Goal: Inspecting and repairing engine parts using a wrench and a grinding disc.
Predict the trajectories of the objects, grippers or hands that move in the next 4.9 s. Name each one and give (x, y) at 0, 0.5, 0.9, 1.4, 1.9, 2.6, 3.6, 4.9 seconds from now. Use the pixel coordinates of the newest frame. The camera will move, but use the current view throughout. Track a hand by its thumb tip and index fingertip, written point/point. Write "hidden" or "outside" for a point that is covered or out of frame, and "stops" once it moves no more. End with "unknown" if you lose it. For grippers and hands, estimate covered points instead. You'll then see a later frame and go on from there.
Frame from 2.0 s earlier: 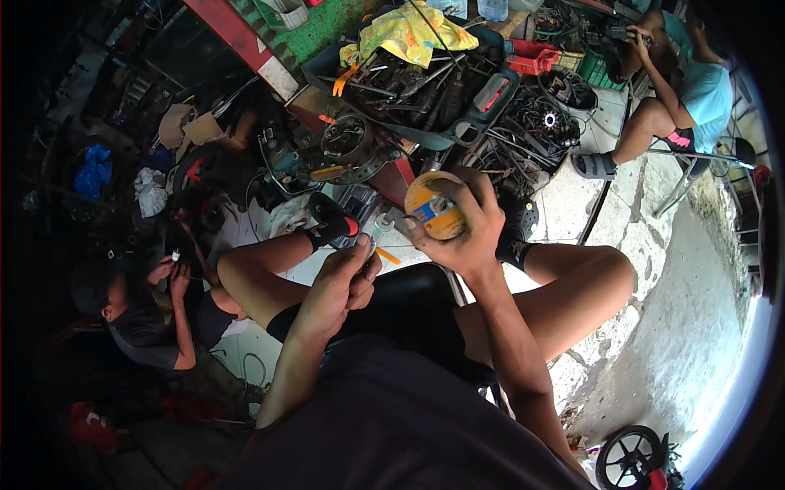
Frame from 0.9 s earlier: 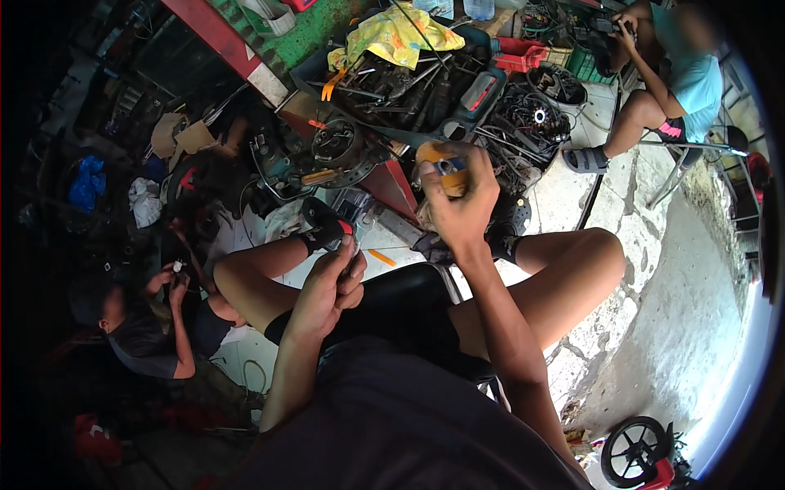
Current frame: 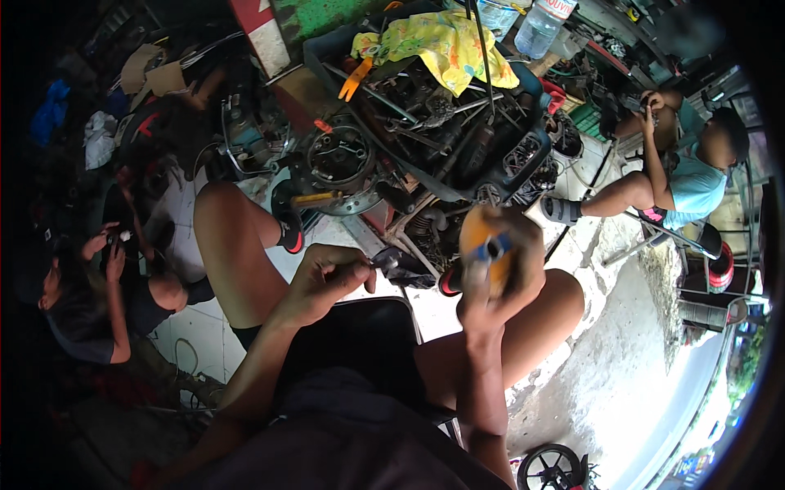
orange and blue grinding disc: (493, 247) (472, 262) (434, 233) (437, 207) (462, 212) (448, 210) (441, 212) (443, 222)
steel open-end wrench: (368, 265) (414, 234) (385, 240) (377, 225) (379, 228) hidden hidden (384, 240)
left hand: (371, 269)/(372, 290) (415, 244)/(411, 231) (398, 242)/(393, 225) (379, 238)/(376, 213) (382, 238)/(377, 215) (357, 215)/(358, 203) (366, 208)/(366, 198) (391, 236)/(392, 226)
right hand: (455, 260)/(485, 223) (451, 280)/(486, 227) (426, 236)/(468, 193) (442, 220)/(457, 192) (461, 232)/(464, 201) (434, 225)/(471, 201) (417, 227)/(449, 210) (442, 239)/(460, 214)

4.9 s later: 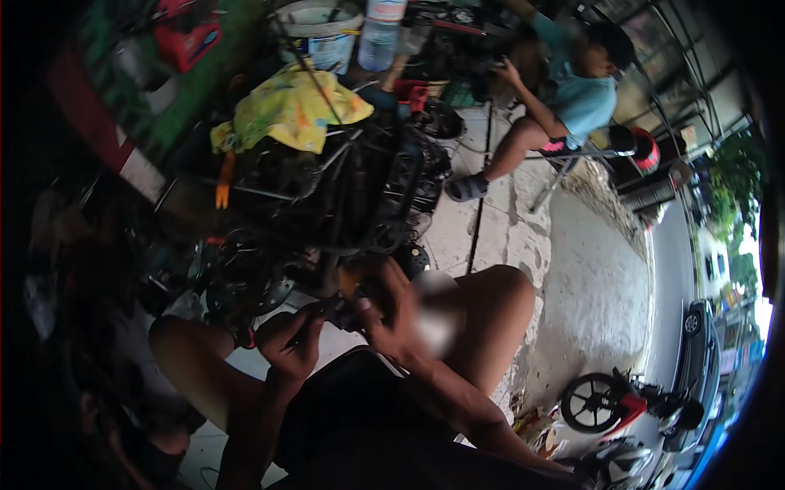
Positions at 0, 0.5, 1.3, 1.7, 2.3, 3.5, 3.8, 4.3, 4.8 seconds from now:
orange and blue grinding disc: (352, 285) (372, 322) (346, 324) (326, 322) (317, 328) (175, 312) (189, 299) (193, 298) (197, 301)
steel open-end wrench: (313, 321) (323, 318) (298, 320) (280, 329) (273, 327) (150, 308) (168, 288) stops
black-handled screwdriver with red shaft: (292, 283) (292, 283) (292, 283) (292, 283) (292, 283) (312, 285) (322, 295) (297, 313) (320, 312)
left hand: (317, 315)/(313, 306) (326, 319)/(318, 304) (306, 327)/(292, 315) (291, 332)/(276, 321) (278, 338)/(272, 327) (165, 316)/(176, 308) (184, 299)/(189, 295) (187, 298)/(191, 291) (189, 306)/(193, 299)
right hand: (358, 301)/(362, 270) (367, 335)/(370, 289) (336, 345)/(352, 285) (314, 339)/(325, 286) (306, 353)/(320, 287) (333, 287)/(341, 275) (338, 313)/(337, 299) (319, 336)/(318, 318) (338, 333)/(338, 318)

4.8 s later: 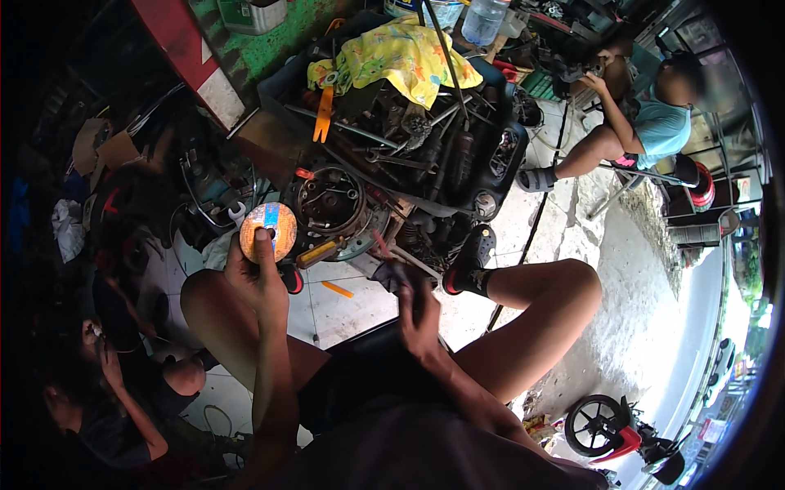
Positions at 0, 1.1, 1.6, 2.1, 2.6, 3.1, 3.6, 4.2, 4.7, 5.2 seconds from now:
orange and blue grinding disc: (269, 233) (256, 226) (242, 218) (250, 223) (256, 227) (262, 234) (251, 226) (275, 231) (278, 242) (278, 238)
steel open-end wrench: (238, 220) (223, 209) (209, 199) (220, 205) (225, 212) (230, 221) (218, 212) (245, 215) (253, 228) (254, 226)
black-handled screwdriver with red shaft: (395, 267) (389, 276) (377, 270) (391, 260) (397, 263) (433, 223) (385, 276) (455, 233) (398, 280) (379, 264)
left hand: (259, 236)/(263, 230) (249, 245)/(242, 222) (262, 226)/(250, 203) (258, 229)/(241, 209) (249, 231)/(241, 224) (252, 237)/(246, 225) (255, 231)/(243, 226) (271, 240)/(259, 228) (272, 242)/(275, 240) (275, 244)/(277, 239)
right hand: (410, 292)/(412, 277) (394, 295)/(400, 284) (389, 294)/(400, 272) (405, 286)/(407, 270) (400, 289)/(410, 269) (427, 249)/(427, 246) (390, 295)/(394, 289) (440, 261)/(442, 251) (395, 297)/(397, 287) (396, 292)/(400, 275)

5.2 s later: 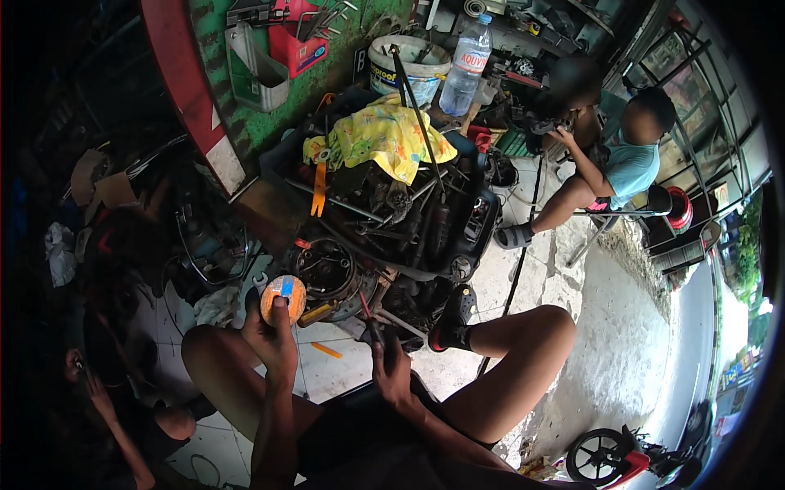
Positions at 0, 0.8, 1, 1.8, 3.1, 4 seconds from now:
orange and blue grinding disc: (283, 300) (368, 342) (364, 346) (343, 339) (335, 331) (345, 329)
steel open-end wrench: (261, 288) (349, 328) (348, 327) (322, 321) (316, 314) (327, 310)
black-handled screwdriver with red shaft: (372, 326) (398, 335) (402, 323) (377, 317) (388, 315) (403, 312)
left hand: (280, 305)/(281, 301) (362, 340)/(363, 337) (359, 344)/(364, 339) (334, 337)/(333, 327) (328, 328)/(318, 316) (337, 327)/(331, 318)
right hand: (387, 350)/(391, 336) (401, 348)/(404, 340) (407, 344)/(409, 335) (386, 339)/(394, 326) (389, 342)/(398, 326) (405, 331)/(411, 317)

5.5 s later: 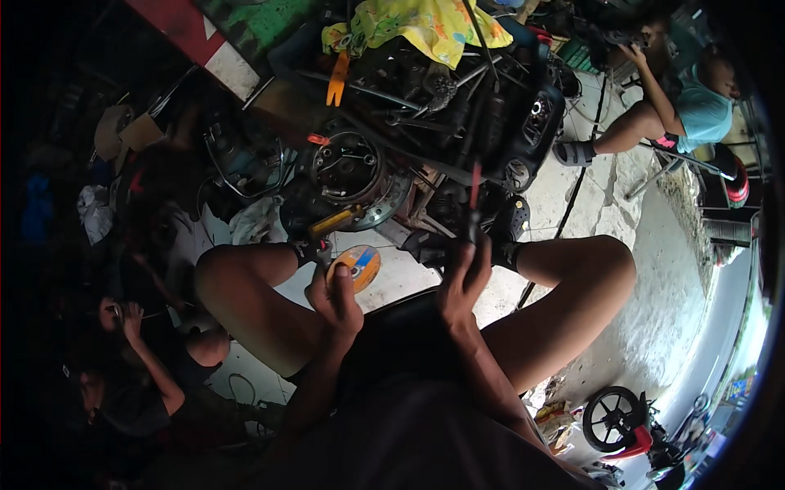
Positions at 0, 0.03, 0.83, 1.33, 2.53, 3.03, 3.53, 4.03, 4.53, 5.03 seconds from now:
orange and blue grinding disc: (355, 268) (351, 265) (225, 180) (245, 180) (252, 190) (265, 181) (262, 181) (253, 180) (259, 176) (264, 174)
steel open-end wrench: (324, 257) (319, 254) (194, 172) (213, 165) (223, 180) (236, 166) (232, 166) (222, 168) (227, 162) (233, 162)
black-handled screwdriver with red shaft: (472, 220) (481, 227) (444, 242) (486, 215) (448, 226) (446, 244) (458, 240) (487, 215) (444, 238) (435, 239)
left hand: (344, 265)/(348, 262) (336, 266)/(340, 260) (208, 177)/(217, 174) (225, 178)/(237, 172) (232, 184)/(249, 180) (245, 178)/(263, 174) (244, 179)/(256, 178) (235, 180)/(249, 178) (242, 175)/(255, 170) (242, 174)/(261, 167)
right hand: (465, 234)/(459, 224) (472, 241)/(464, 229) (436, 258)/(434, 246) (470, 239)/(465, 227) (451, 246)/(445, 246) (451, 263)/(450, 260) (455, 259)/(456, 246) (488, 245)/(481, 226) (445, 255)/(446, 245) (436, 253)/(437, 244)

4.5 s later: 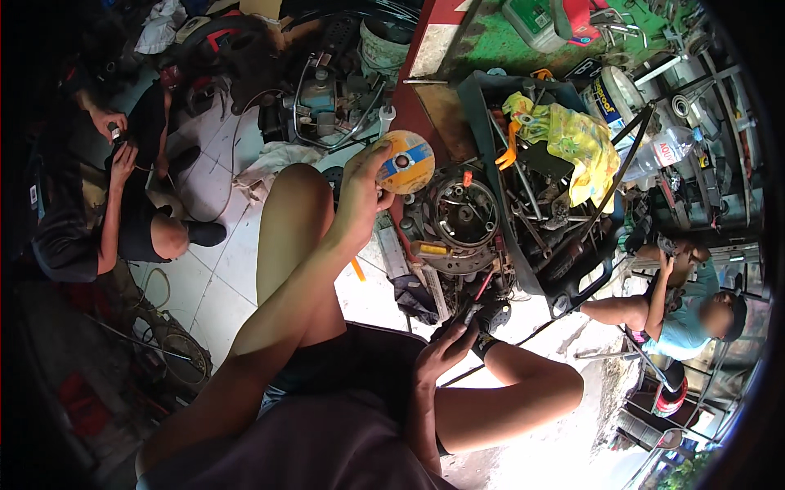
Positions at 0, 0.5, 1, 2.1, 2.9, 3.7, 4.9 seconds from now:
orange and blue grinding disc: (402, 162) (404, 163) (403, 162) (400, 165) (369, 141) (377, 135) (376, 152)
black-handled screwdriver with red shaft: (472, 311) (466, 307) (471, 323) (486, 321) (494, 285) (463, 282) (459, 292)
left hand: (391, 147)/(400, 153) (389, 146)/(403, 153) (386, 146)/(399, 153) (387, 150)/(395, 154) (362, 139)/(374, 131) (382, 154)/(381, 133) (367, 146)/(377, 134)
right hand: (468, 325)/(467, 316) (464, 320)/(462, 311) (462, 330)/(460, 317) (475, 328)/(470, 317) (481, 306)/(492, 295) (452, 297)/(466, 289) (455, 311)/(457, 304)

